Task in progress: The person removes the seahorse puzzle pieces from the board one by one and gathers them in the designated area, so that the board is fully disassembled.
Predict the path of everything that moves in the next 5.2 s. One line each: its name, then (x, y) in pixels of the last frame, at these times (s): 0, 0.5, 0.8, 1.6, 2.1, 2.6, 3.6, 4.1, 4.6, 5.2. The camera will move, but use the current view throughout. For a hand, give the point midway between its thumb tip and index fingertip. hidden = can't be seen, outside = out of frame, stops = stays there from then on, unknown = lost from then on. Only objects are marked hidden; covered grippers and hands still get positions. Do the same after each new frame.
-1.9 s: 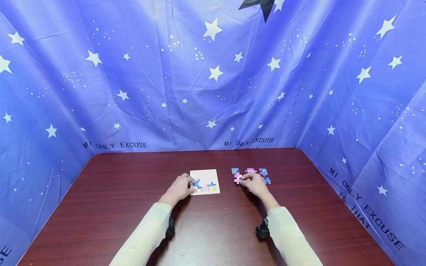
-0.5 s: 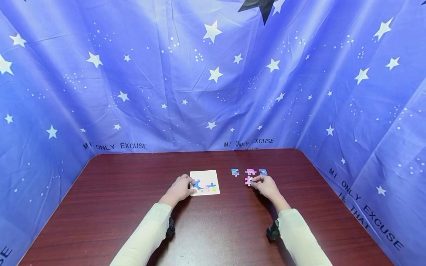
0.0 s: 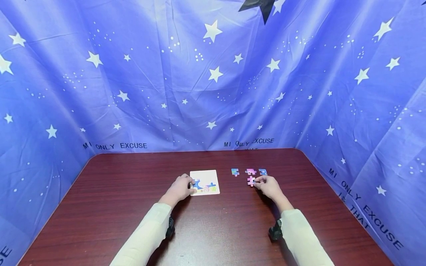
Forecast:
right hand: (259, 184) (260, 184) (260, 184) (261, 183) (261, 183) (261, 184) (257, 181) (244, 180) (226, 179) (211, 181)

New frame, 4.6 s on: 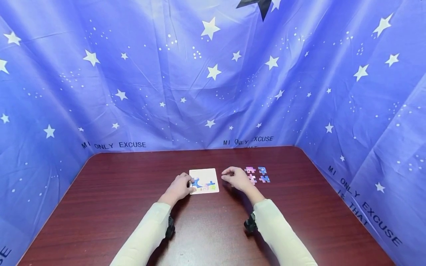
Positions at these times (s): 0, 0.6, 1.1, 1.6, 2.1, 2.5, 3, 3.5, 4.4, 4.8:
right hand: (225, 177) (210, 180) (205, 182) stops

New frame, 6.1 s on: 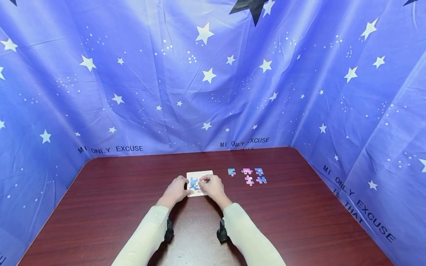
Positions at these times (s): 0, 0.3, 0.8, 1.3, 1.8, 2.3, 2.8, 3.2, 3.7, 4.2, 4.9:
blue and white puzzle piece: (194, 180) (195, 180) (200, 179) (207, 179) (215, 178) (223, 180) (228, 181) (231, 181) stops
right hand: (202, 183) (203, 182) (208, 181) (215, 179) (222, 180) (230, 181) (235, 181) (239, 182) stops

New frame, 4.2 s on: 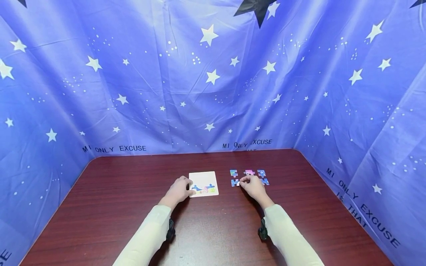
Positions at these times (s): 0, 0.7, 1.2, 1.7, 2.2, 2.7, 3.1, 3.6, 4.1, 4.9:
right hand: (243, 183) (243, 183) (243, 183) (244, 183) (242, 183) (234, 184) (228, 186) (221, 188) (216, 190) (214, 192)

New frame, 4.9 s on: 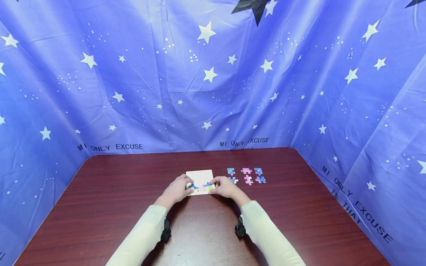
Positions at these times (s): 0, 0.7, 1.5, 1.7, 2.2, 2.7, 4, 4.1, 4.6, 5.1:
blue and yellow puzzle piece: (209, 187) (209, 186) (210, 185) (210, 185) (209, 184) (210, 184) (229, 183) (230, 183) (234, 184) (239, 185)
right hand: (212, 190) (212, 190) (213, 188) (213, 187) (214, 185) (215, 183) (233, 182) (234, 182) (240, 183) (244, 183)

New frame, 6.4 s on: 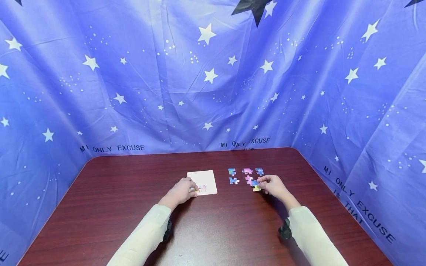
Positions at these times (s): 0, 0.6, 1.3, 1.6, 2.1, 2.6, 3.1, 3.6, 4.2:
blue and yellow puzzle piece: (256, 187) (264, 188) stops
right hand: (262, 185) (270, 187) (272, 188) (271, 188) (270, 187) (267, 182) (253, 182) (240, 182) (229, 184)

